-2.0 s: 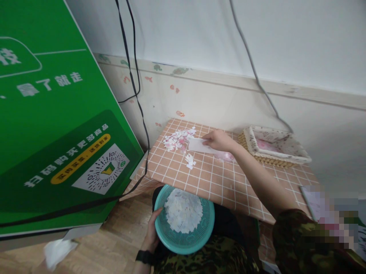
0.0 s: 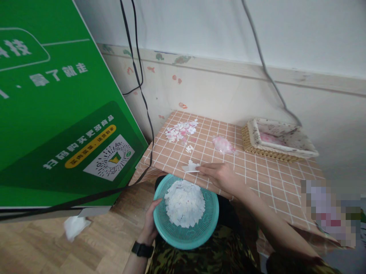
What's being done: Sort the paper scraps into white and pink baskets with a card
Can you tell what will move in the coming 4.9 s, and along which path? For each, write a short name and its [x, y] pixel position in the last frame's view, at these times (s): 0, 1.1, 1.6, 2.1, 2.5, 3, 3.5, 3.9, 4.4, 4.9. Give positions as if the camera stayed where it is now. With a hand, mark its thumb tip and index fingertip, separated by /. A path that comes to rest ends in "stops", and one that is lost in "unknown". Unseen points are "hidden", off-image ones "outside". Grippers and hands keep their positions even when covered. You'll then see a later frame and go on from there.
white card: [196, 166] [204, 166] [197, 167] [198, 144] [199, 146] [211, 156] [211, 152] [210, 163] [209, 161] [213, 152]
left hand: [163, 200]/[167, 200] [160, 197]/[165, 196] [158, 194]/[163, 193] [159, 195]/[163, 195] stops
right hand: [205, 174]/[197, 169] [217, 178]/[208, 167] [208, 178]/[199, 167] [206, 144]/[202, 141] [207, 145]/[202, 143] [220, 155]/[215, 154] [221, 153]/[215, 150] [221, 164]/[214, 162] [220, 162]/[213, 159] [221, 152]/[217, 149]

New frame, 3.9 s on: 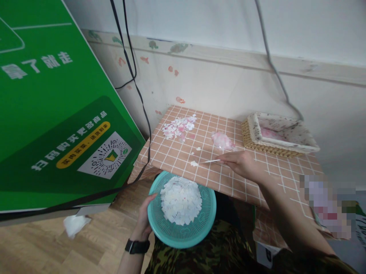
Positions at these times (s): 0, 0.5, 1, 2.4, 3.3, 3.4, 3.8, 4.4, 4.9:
white card: [210, 161] [208, 159] [212, 149] [209, 152] [198, 151] [197, 156] [194, 161] [192, 137] [190, 138]
right hand: [221, 162]/[213, 160] [220, 160]/[213, 157] [221, 149]/[217, 145] [218, 152]/[214, 149] [209, 156]/[203, 151] [207, 162]/[200, 156] [209, 172]/[199, 163] [201, 140]/[197, 136] [196, 135]/[191, 134]

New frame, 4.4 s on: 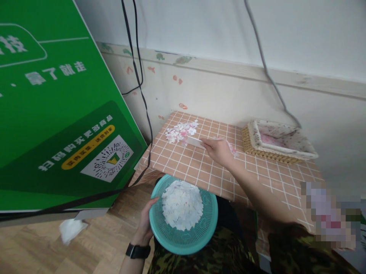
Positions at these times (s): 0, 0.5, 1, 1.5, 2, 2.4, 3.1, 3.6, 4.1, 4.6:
white card: [194, 142] [192, 142] [196, 143] [198, 139] [198, 150] [197, 152] [192, 169] [186, 181] [194, 140] [192, 144]
right hand: [204, 144]/[200, 141] [199, 139]/[194, 138] [202, 140]/[198, 141] [205, 136]/[201, 136] [206, 146]/[200, 145] [206, 153]/[202, 150] [205, 174]/[197, 167] [199, 185]/[189, 179] [202, 139]/[198, 136] [199, 143]/[194, 141]

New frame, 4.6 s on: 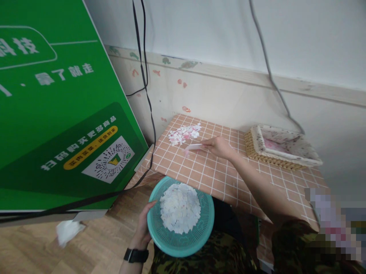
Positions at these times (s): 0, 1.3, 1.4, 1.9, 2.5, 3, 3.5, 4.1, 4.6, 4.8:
white card: [195, 147] [200, 143] [200, 147] [189, 161] [232, 148] [227, 149] [231, 149] [229, 148] stops
left hand: [158, 203]/[162, 202] [159, 204]/[162, 203] [159, 204]/[162, 203] [161, 204]/[165, 203] [166, 205]/[169, 204] stops
right hand: [202, 146]/[198, 144] [208, 144]/[203, 141] [210, 147]/[204, 145] [194, 158]/[191, 156] [240, 145]/[236, 144] [234, 143]/[230, 140] [237, 142]/[235, 140] [236, 141]/[235, 142] [236, 140]/[236, 142] [234, 139]/[234, 142]

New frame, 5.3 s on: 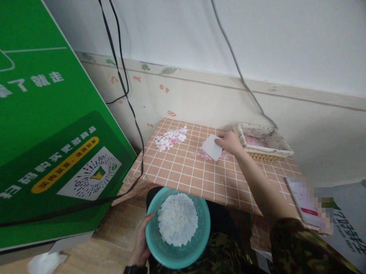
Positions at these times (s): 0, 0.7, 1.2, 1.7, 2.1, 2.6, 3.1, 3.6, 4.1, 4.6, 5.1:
white card: [212, 147] [211, 152] [208, 151] [202, 153] [202, 150] [202, 157] [198, 149] [184, 151] [176, 198] [210, 147] [184, 135]
right hand: [217, 140]/[217, 142] [216, 146]/[214, 144] [213, 145]/[211, 145] [207, 147]/[205, 146] [208, 145]/[207, 144] [208, 155]/[209, 147] [202, 148]/[201, 147] [194, 156]/[188, 150] [194, 201]/[180, 195] [216, 143]/[213, 139] [191, 132]/[190, 135]

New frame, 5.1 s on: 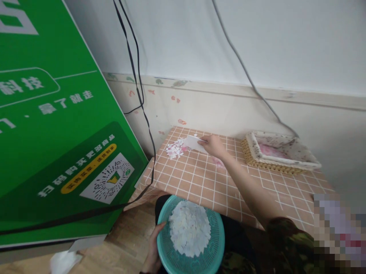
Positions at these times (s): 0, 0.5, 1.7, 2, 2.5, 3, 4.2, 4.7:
white card: [194, 144] [191, 144] [202, 155] [202, 155] [203, 155] [199, 154] [195, 159] [195, 160]
round teal plastic basket: [191, 235] [190, 234] [195, 237] [197, 239] [197, 238] [197, 238] [186, 237] [183, 234]
left hand: [166, 223]/[170, 222] [163, 224]/[168, 225] [169, 221]/[174, 223] [171, 221]/[175, 223] [171, 221]/[175, 223] [171, 221]/[176, 223] [159, 221]/[162, 223] [156, 218]/[159, 219]
right hand: [201, 141]/[200, 144] [196, 142]/[196, 145] [204, 150]/[203, 152] [204, 151]/[202, 152] [204, 151]/[203, 152] [203, 150]/[203, 152] [198, 153]/[200, 156] [196, 154]/[199, 157]

